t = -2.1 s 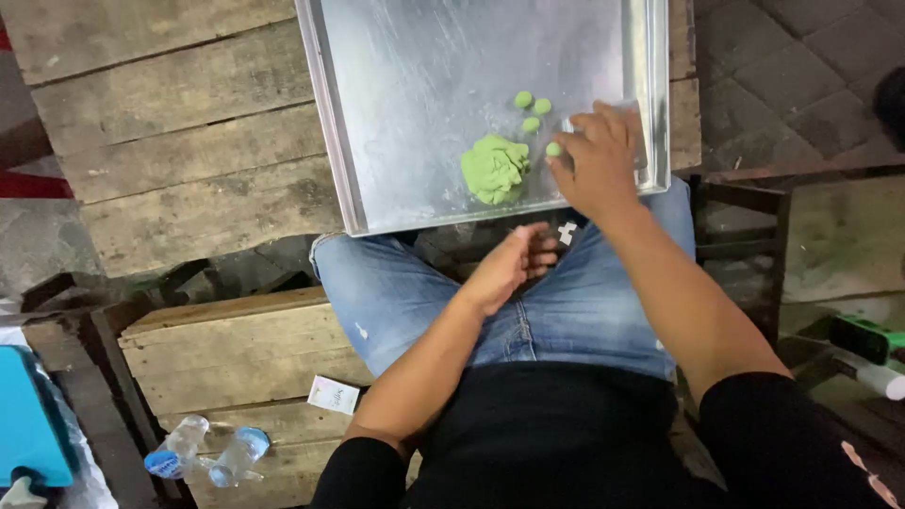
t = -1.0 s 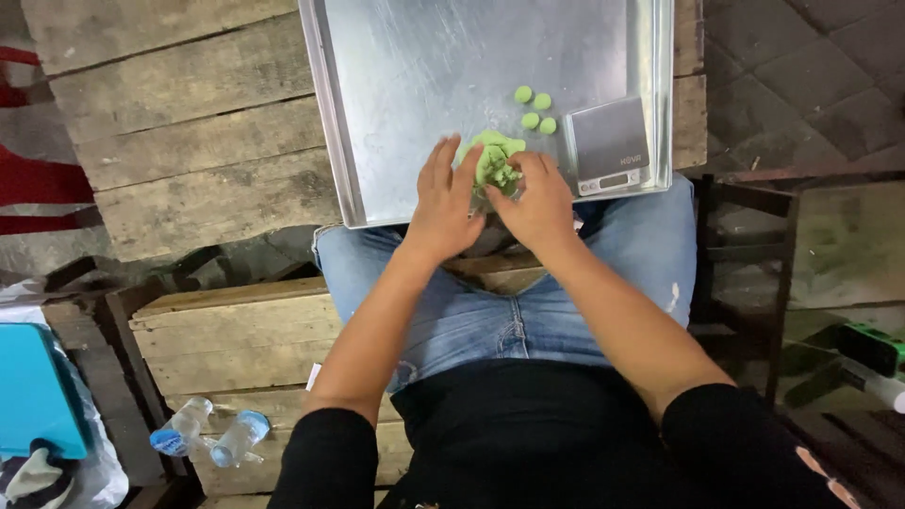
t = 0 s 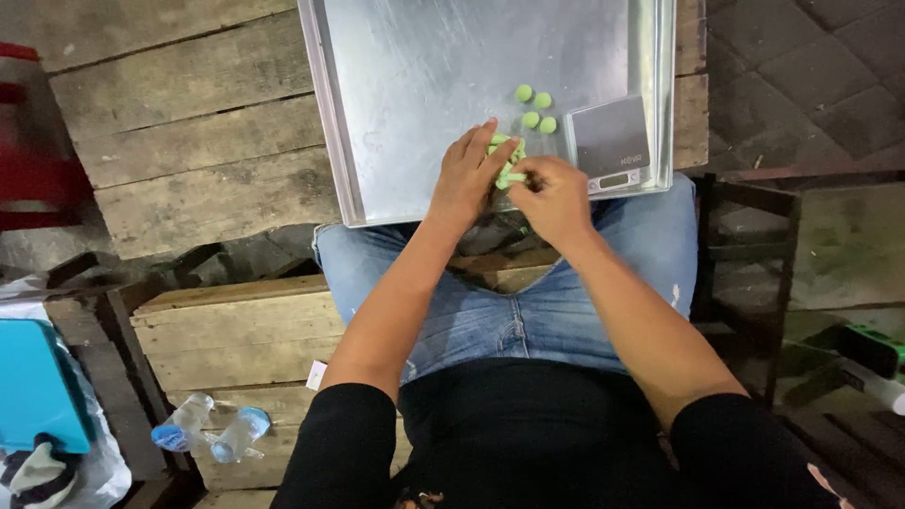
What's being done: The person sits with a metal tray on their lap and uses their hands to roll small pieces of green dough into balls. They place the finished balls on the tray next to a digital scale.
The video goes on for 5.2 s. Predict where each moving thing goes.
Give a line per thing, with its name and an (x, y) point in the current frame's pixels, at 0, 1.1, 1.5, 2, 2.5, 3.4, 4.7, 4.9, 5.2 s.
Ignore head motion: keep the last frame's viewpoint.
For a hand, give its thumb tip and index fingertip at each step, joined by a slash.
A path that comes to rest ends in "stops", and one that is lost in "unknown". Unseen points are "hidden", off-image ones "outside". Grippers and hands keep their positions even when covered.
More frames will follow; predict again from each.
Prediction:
small piece of green dough: (512, 177) (525, 225) (518, 229) (516, 234) stops
left hand: (504, 166)/(515, 138) (521, 234)/(521, 218) (510, 232)/(512, 223) (508, 236)/(507, 226) (511, 235)/(512, 228) (508, 233)/(509, 225) (508, 238)/(502, 212) (514, 240)/(508, 219) (513, 238)/(509, 216)
right hand: (512, 179)/(515, 163) (533, 227)/(535, 223) (520, 232)/(522, 222) (520, 229)/(518, 227) (517, 236)/(513, 222) (511, 239)/(512, 222) (519, 225)/(516, 219) stops

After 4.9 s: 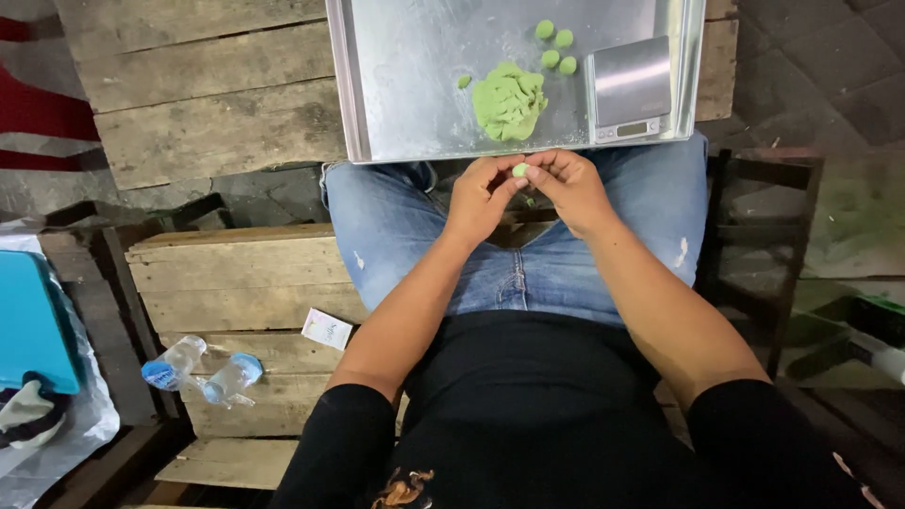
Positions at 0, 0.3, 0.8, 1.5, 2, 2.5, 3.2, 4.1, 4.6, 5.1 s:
small piece of green dough: (520, 170) (519, 167) (524, 172) (521, 170) (520, 168) (526, 154) (528, 172) (517, 208) stops
left hand: (522, 177)/(518, 155) (521, 175)/(519, 151) (527, 178)/(527, 161) (513, 168)/(516, 161) (505, 161)/(514, 156) (500, 154)/(517, 162) (524, 181)/(523, 160) (509, 206)/(512, 201) stops
right hand: (528, 167)/(526, 163) (534, 164)/(524, 163) (532, 167)/(529, 164) (525, 173)/(522, 166) (520, 176)/(523, 153) (519, 170)/(523, 147) (531, 182)/(535, 163) (528, 212)/(527, 204) (514, 222)/(523, 205) (523, 216)/(526, 201)

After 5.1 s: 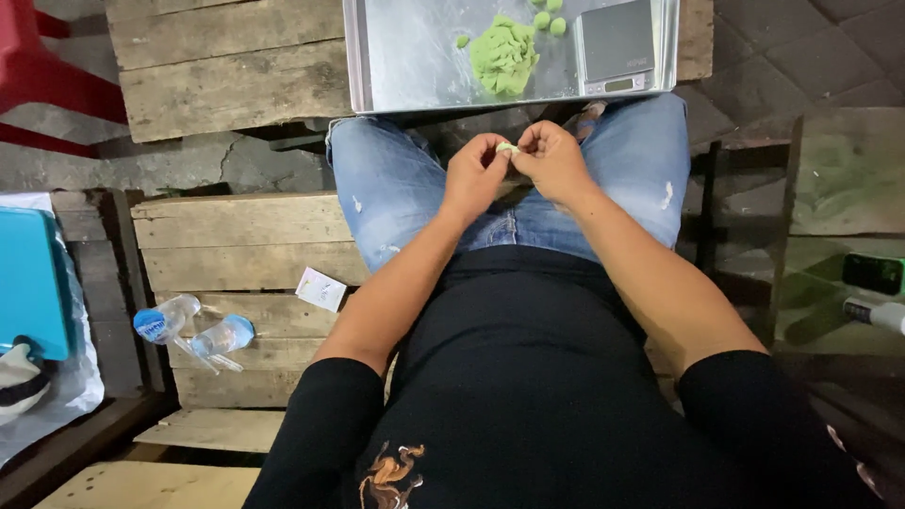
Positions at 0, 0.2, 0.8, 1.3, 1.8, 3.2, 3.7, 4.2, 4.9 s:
left hand: (506, 150)/(507, 145) (500, 148)/(495, 131) (497, 147)/(498, 141) (494, 150)/(494, 155) (499, 150)/(499, 154) (501, 150)/(505, 147) (497, 147)/(501, 148) (507, 151)/(509, 145) (510, 163)/(510, 146)
right hand: (516, 156)/(519, 142) (511, 156)/(516, 138) (524, 102)/(526, 89) (523, 56)/(516, 53) (533, 61)/(518, 47) (512, 153)/(508, 142) (503, 165)/(502, 143) (514, 160)/(518, 147) (507, 152)/(512, 142)

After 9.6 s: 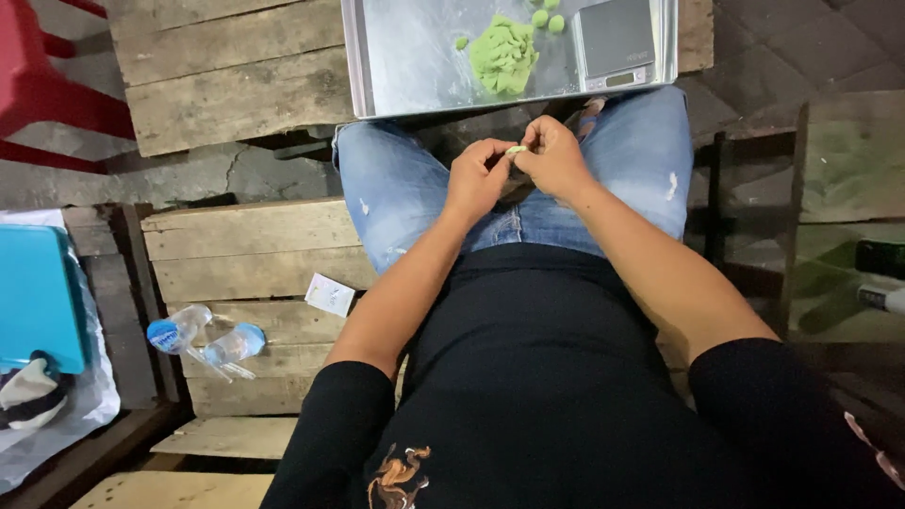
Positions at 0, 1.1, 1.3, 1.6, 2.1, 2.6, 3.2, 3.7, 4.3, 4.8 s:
left hand: (508, 154)/(516, 144) (506, 153)/(510, 143) (503, 152)/(506, 125) (507, 160)/(507, 156) (500, 152)/(504, 152) (508, 159)/(510, 156) (500, 154)/(505, 155) (501, 153)/(512, 147) (497, 159)/(499, 155) (502, 154)/(503, 148)
right hand: (521, 157)/(525, 144) (512, 154)/(517, 147) (517, 150)/(520, 140) (514, 159)/(515, 148) (514, 152)/(511, 148) (516, 166)/(520, 143) (509, 155)/(505, 142) (516, 156)/(521, 147) (511, 165)/(510, 155) (523, 155)/(513, 147)

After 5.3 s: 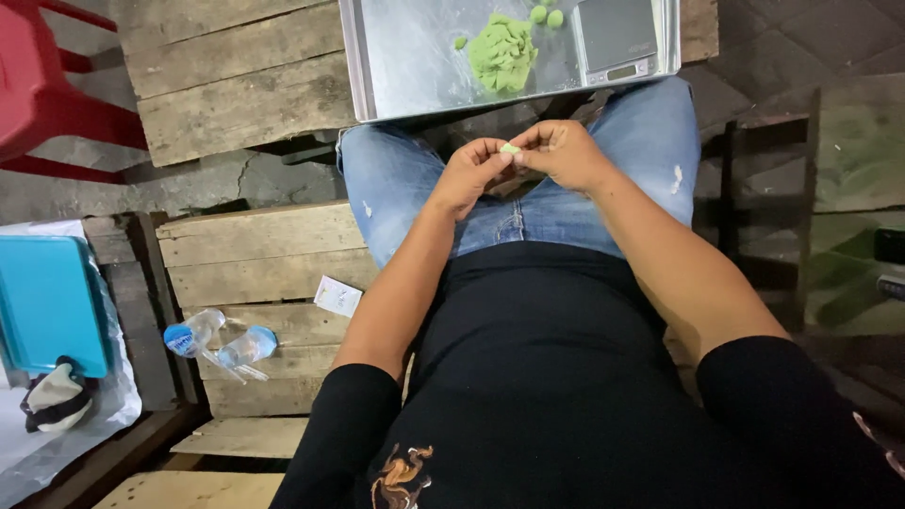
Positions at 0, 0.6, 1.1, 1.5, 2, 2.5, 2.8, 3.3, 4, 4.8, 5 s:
right hand: (513, 160)/(511, 146) (524, 148)/(522, 138) (514, 166)/(504, 144) (514, 150)/(508, 138) (524, 153)/(522, 135) (528, 150)/(516, 137) (510, 159)/(508, 135) (515, 158)/(511, 147) (520, 151)/(509, 135) (521, 153)/(514, 143) (527, 148)/(522, 133)

